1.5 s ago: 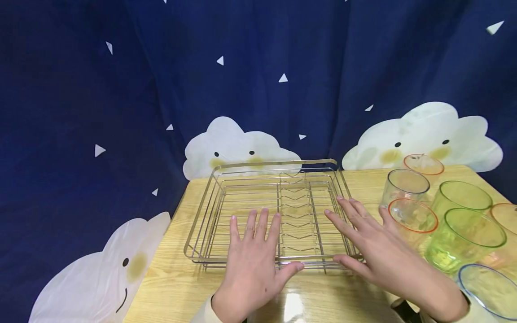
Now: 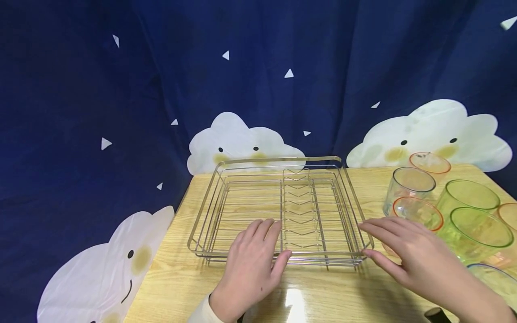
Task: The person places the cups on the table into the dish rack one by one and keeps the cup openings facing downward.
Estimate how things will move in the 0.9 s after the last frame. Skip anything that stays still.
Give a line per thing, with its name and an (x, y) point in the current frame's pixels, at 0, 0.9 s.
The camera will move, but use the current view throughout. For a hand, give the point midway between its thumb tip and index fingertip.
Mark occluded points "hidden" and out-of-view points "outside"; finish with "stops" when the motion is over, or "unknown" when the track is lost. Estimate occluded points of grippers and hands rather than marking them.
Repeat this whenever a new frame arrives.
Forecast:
right hand: (360, 239) (392, 242)

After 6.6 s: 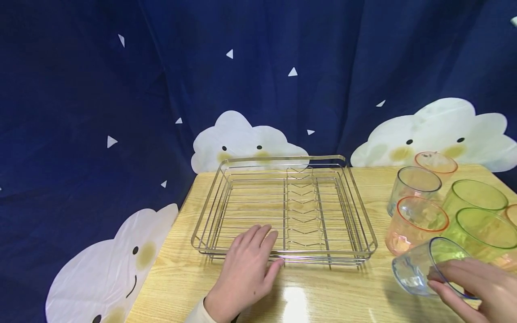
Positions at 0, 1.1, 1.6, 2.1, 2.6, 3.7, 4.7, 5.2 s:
small clear blue plastic cup: hidden (392, 239) (375, 235) (347, 235) (328, 244) (325, 246) (320, 248) (318, 244)
left hand: (282, 246) (283, 245) (286, 245) (291, 247) (299, 252) (306, 253) (308, 254) (303, 249)

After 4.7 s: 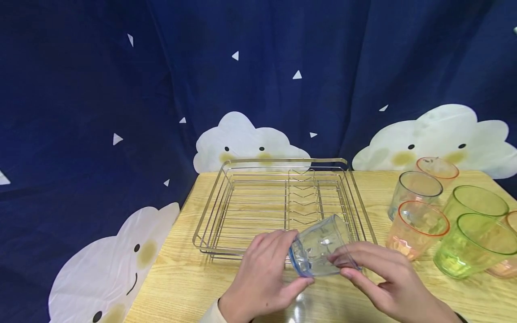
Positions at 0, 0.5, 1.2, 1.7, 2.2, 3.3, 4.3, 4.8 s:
small clear blue plastic cup: (322, 249) (320, 245) (321, 238) (303, 213) (306, 185) (321, 174) (327, 171) (332, 175)
left hand: (309, 255) (305, 250) (305, 243) (291, 218) (297, 182) (319, 165) (329, 163) (336, 165)
right hand: (341, 270) (343, 266) (341, 258) (344, 252) (345, 255) (344, 256) (347, 258) (350, 258)

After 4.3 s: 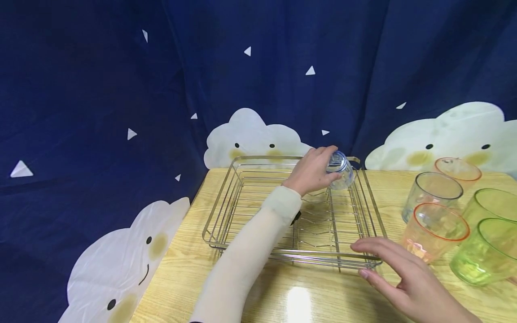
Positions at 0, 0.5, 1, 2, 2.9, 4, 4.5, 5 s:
small clear blue plastic cup: (339, 170) (345, 175) (345, 177) (346, 182) (346, 184) stops
left hand: (341, 162) (348, 164) (348, 168) (350, 173) (352, 173) (347, 170) (331, 163) (328, 166)
right hand: (357, 260) (362, 261) (361, 261) (365, 262) stops

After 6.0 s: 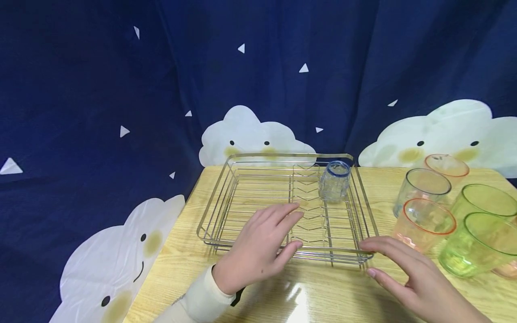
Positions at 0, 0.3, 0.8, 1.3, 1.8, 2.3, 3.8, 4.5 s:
left hand: (304, 227) (300, 241) (299, 245) (300, 246) (298, 247) (299, 247) (299, 253) (300, 255)
right hand: (364, 259) (364, 258) (384, 245) (399, 237) (406, 228) (408, 223) (409, 226) (412, 236)

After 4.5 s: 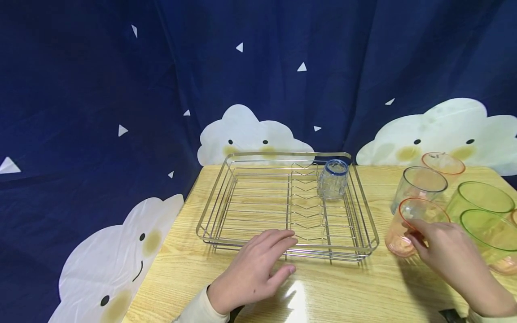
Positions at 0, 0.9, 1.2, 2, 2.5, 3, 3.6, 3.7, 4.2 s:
tall translucent orange plastic cup: (416, 226) (419, 223) (421, 220) (426, 215) (434, 212) (428, 216) (402, 221) (399, 221) (374, 229)
right hand: (409, 233) (416, 227) (415, 221) (424, 222) (434, 223) (435, 229) (417, 229) (414, 231) (393, 239)

